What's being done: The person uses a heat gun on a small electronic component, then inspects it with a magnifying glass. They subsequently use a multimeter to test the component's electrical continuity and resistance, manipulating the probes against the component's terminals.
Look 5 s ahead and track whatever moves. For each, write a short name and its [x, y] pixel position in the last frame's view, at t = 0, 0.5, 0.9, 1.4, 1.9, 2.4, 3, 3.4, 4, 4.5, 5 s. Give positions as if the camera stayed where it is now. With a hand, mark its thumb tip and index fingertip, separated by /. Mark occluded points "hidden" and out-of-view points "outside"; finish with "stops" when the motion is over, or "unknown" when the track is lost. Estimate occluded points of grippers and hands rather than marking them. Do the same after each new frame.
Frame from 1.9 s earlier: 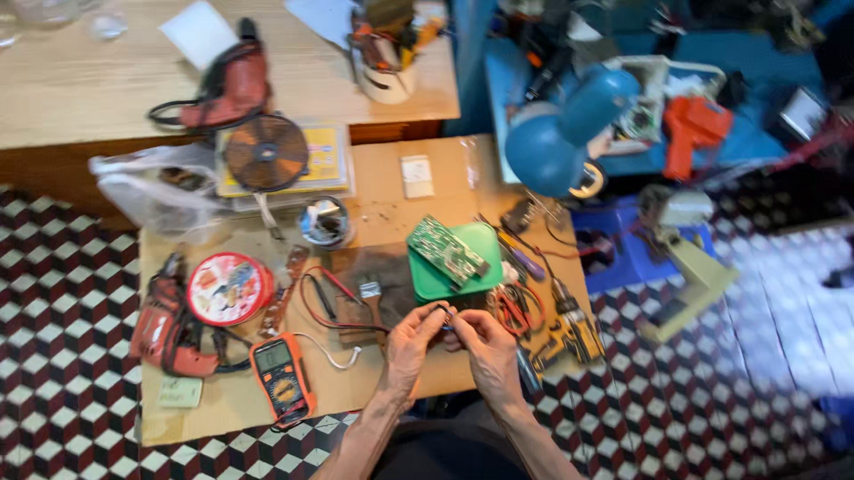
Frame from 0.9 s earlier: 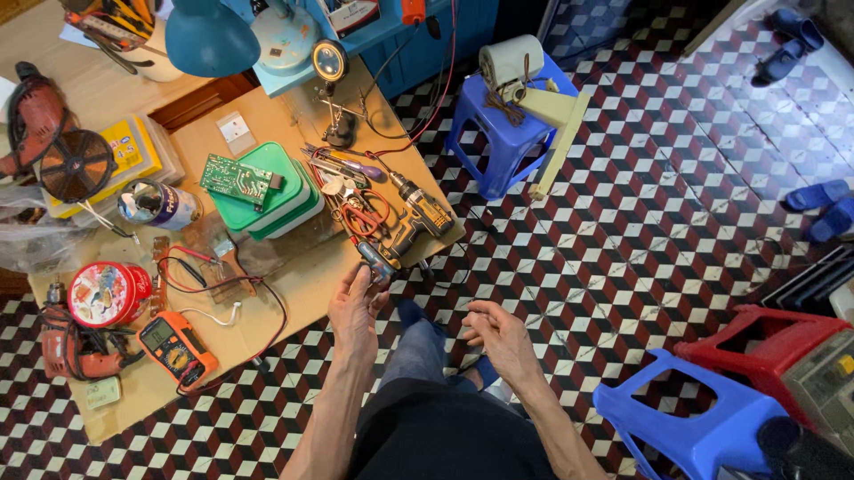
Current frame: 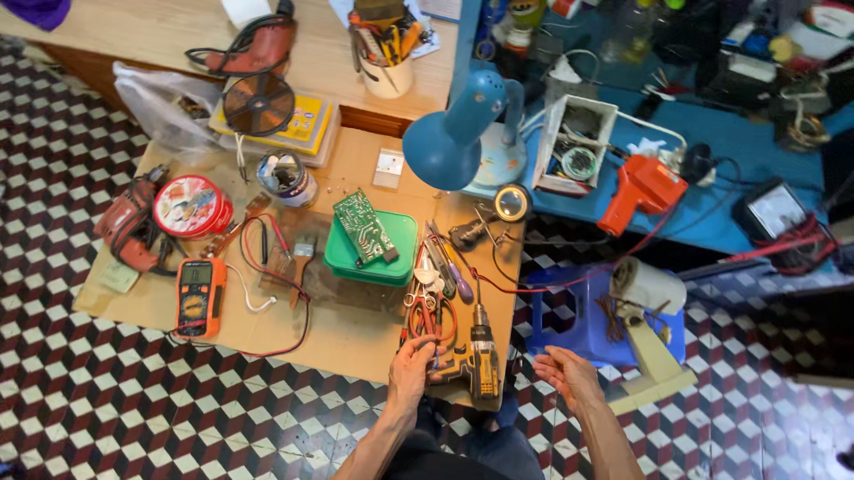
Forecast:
small black electronic component with blue wire: hidden hidden hidden hidden hidden hidden [559, 202] [570, 222] [585, 232] [590, 244] [614, 294]
left hand: [428, 344]/[433, 337] [403, 429]/[401, 425] [521, 323]/[514, 317] [534, 329]/[530, 323] [540, 338]/[536, 331] [544, 338]/[540, 331] [555, 213]/[552, 203] [561, 224]/[568, 220] [579, 239]/[580, 232] [589, 249]/[585, 243] [606, 296]/[605, 293]
right hand: [553, 347]/[546, 348] [534, 275]/[522, 272] [503, 237]/[494, 237] [503, 241]/[495, 244] [511, 246]/[503, 248] [563, 285]/[555, 280] [604, 265]/[593, 285] [593, 228]/[585, 225] [597, 242]/[590, 237] [603, 244]/[596, 248] [638, 297]/[635, 293]

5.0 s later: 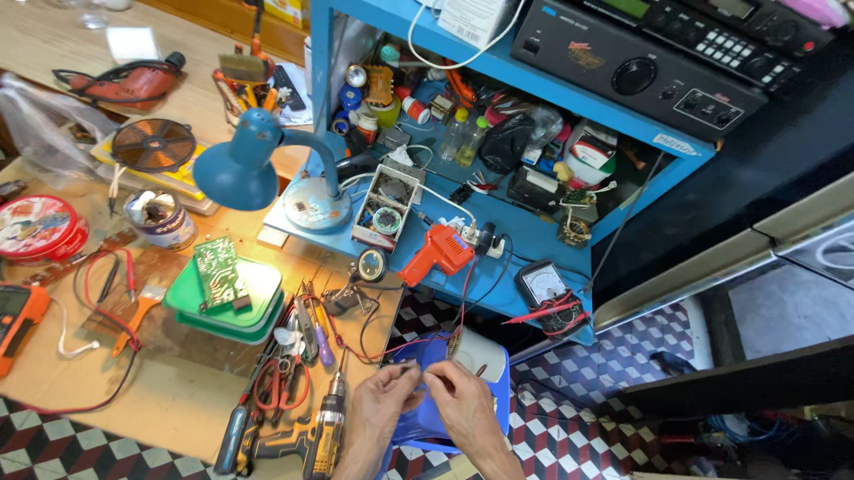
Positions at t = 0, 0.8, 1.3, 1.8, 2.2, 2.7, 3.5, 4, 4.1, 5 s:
small black electronic component with blue wire: [418, 372] outside outside outside outside outside hidden hidden hidden hidden
black analog multimeter: [548, 295] [548, 295] [548, 295] [548, 295] [573, 324] [576, 337] outside outside outside outside
red test probe: [542, 313] [542, 313] [542, 313] [542, 313] [563, 343] [575, 350] outside outside outside outside
left hand: [412, 373]/[418, 372] outside outside outside outside outside outside outside outside outside
right hand: [431, 376]/[433, 373] outside outside outside [563, 371]/[600, 318] [573, 377]/[594, 337] outside outside outside outside/[8, 300]

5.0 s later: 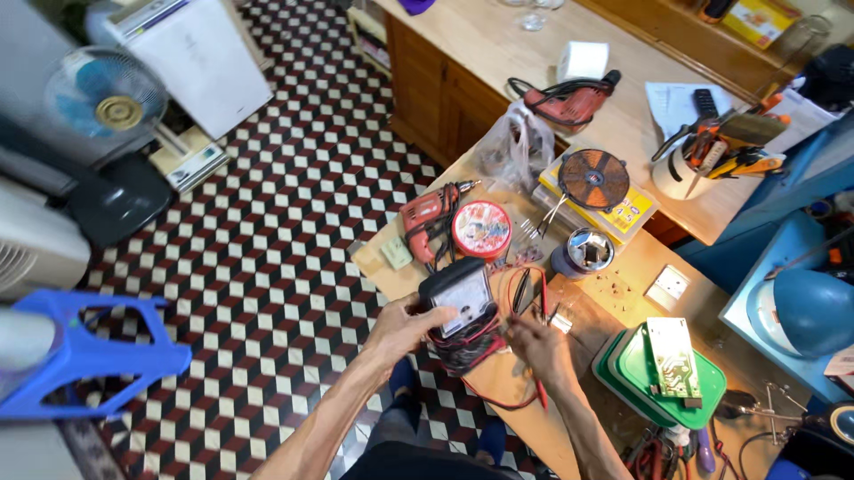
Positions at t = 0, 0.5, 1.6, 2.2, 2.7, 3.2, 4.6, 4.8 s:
small black electronic component with blue wire: hidden [406, 234] [420, 220] hidden hidden hidden [624, 392] [643, 396]
black analog multimeter: [462, 313] [454, 208] [462, 203] [486, 212] [492, 237] [505, 204] stops
red test probe: [539, 380] hidden hidden hidden hidden hidden [667, 370] [694, 384]
black test probe: hidden hidden hidden hidden hidden hidden [661, 418] [681, 405]
left hand: [448, 316]/[442, 311] [437, 202]/[436, 209] [445, 196]/[448, 190] [482, 199]/[474, 199] [494, 215]/[489, 223] [535, 212]/[533, 223] [654, 371]/[647, 387] [654, 363]/[649, 370]
right hand: [514, 334]/[507, 323] [560, 333]/[556, 343] [578, 386]/[574, 379] [600, 388]/[600, 375] [639, 385]/[644, 374] [636, 358]/[632, 319] [671, 400]/[642, 386] [677, 396]/[659, 389]

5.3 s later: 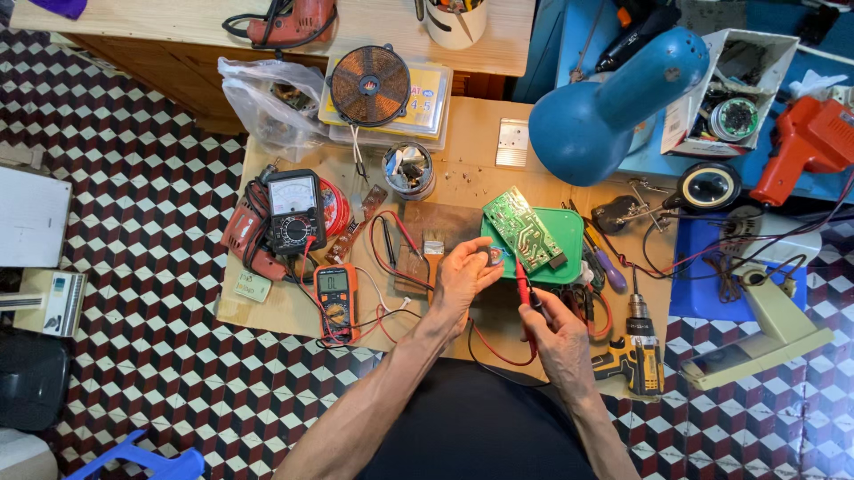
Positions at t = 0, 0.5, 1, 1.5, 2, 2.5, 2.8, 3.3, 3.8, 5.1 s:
red test probe: [523, 288] [506, 291] [511, 292] [518, 288] [523, 260] [520, 265] [526, 263] [517, 257] [523, 254] [521, 250]
black test probe: [536, 301] [520, 305] [524, 299] [530, 291] [537, 272] [533, 267] [539, 268] [533, 262] stops
left hand: [483, 254]/[490, 241] [484, 261]/[483, 239] [478, 251]/[483, 237] [481, 254]/[480, 234] [490, 257]/[494, 244] [495, 257]/[499, 246] [491, 257]/[495, 246] [491, 256]/[495, 243] [495, 263]/[501, 255] [497, 275]/[502, 270]
right hand: [525, 309]/[522, 294] [509, 311]/[506, 294] [513, 307]/[508, 295] [521, 300]/[515, 297] [514, 266]/[522, 278] [515, 268]/[519, 279] [517, 269]/[519, 277] [512, 261]/[517, 276] stops

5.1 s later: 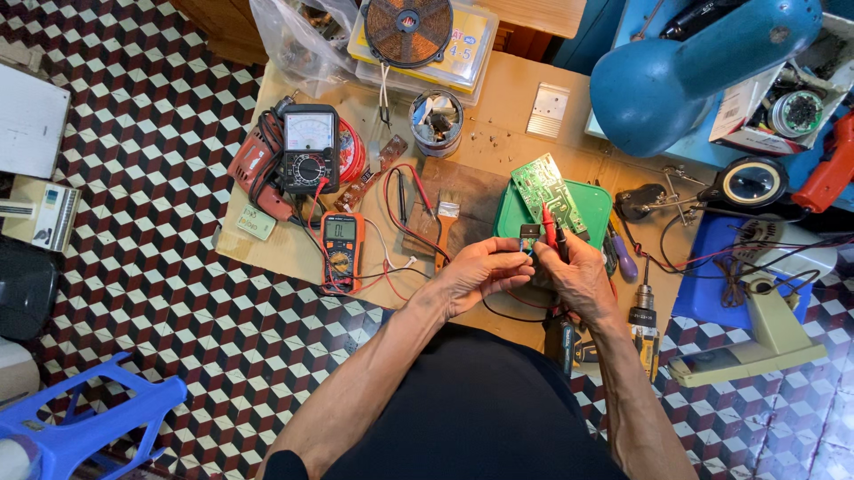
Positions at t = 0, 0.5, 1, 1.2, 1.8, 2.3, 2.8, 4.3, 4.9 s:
small black electronic component with blue wire: [530, 232] [497, 212] [497, 213] [493, 212] [511, 217] [513, 218] [501, 217] [498, 227] [501, 234]
red test probe: [548, 231] [547, 256] [517, 262] [515, 261] [510, 263] [504, 260] [504, 261] [487, 297] [487, 302]
black test probe: [562, 244] [558, 275] [529, 279] [525, 279] [518, 279] [511, 279] [511, 280] [519, 262] [525, 270]
left hand: [518, 253]/[522, 249] [502, 230]/[503, 227] [504, 231]/[498, 228] [500, 230]/[496, 226] [502, 233]/[498, 222] [493, 233]/[491, 227] [492, 239]/[490, 232] [485, 249]/[493, 236] [489, 258]/[488, 236]
right hand: [540, 245]/[539, 250] [537, 272]/[530, 267] [509, 277]/[505, 285] [508, 280]/[503, 285] [500, 277]/[497, 289] [496, 281]/[496, 281] [496, 281]/[499, 292] [505, 240]/[502, 230] [510, 246]/[508, 235]

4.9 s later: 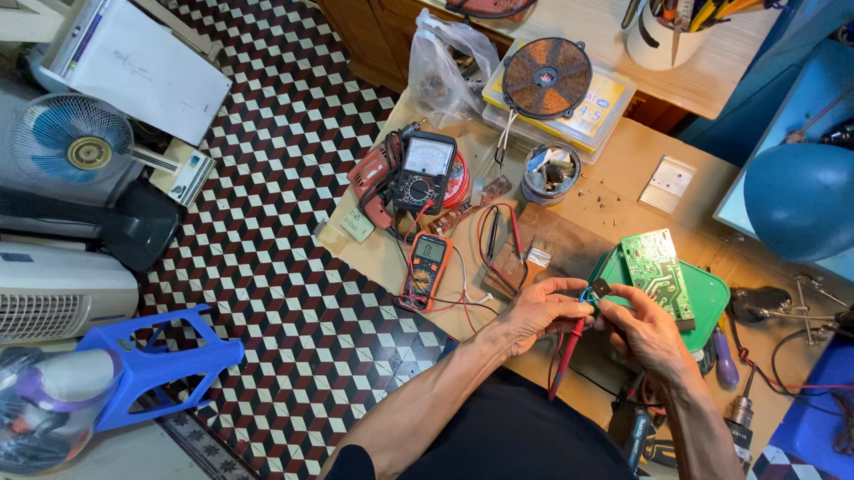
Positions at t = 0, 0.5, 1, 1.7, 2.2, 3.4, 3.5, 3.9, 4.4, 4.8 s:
small black electronic component with blue wire: [599, 288] [593, 291] [560, 282] [547, 254] [556, 260] [547, 254] [545, 249] [547, 249] [535, 242] [533, 247]
red test probe: [567, 352] [558, 356] [530, 345] [507, 321] [505, 322] [568, 286] [568, 285] [523, 302] stops
black test probe: [615, 331] [612, 332] [581, 323] [562, 306] [553, 317] [583, 276] [584, 275] [540, 300] stops
left hand: [582, 308]/[582, 287] [576, 310]/[575, 288] [548, 300]/[548, 279] [522, 268]/[536, 256] [529, 272]/[546, 266] [535, 253]/[546, 256] [537, 252]/[545, 254] [533, 249]/[542, 244] [533, 247]/[544, 253] [535, 255]/[541, 255]
right hand: [607, 303]/[603, 292] [601, 304]/[597, 294] [567, 296]/[569, 285] [560, 275]/[553, 268] [559, 273]/[552, 274] [554, 265]/[548, 271] [556, 267]/[554, 263] [517, 285]/[515, 288] [524, 276]/[516, 279] [522, 278]/[517, 281]

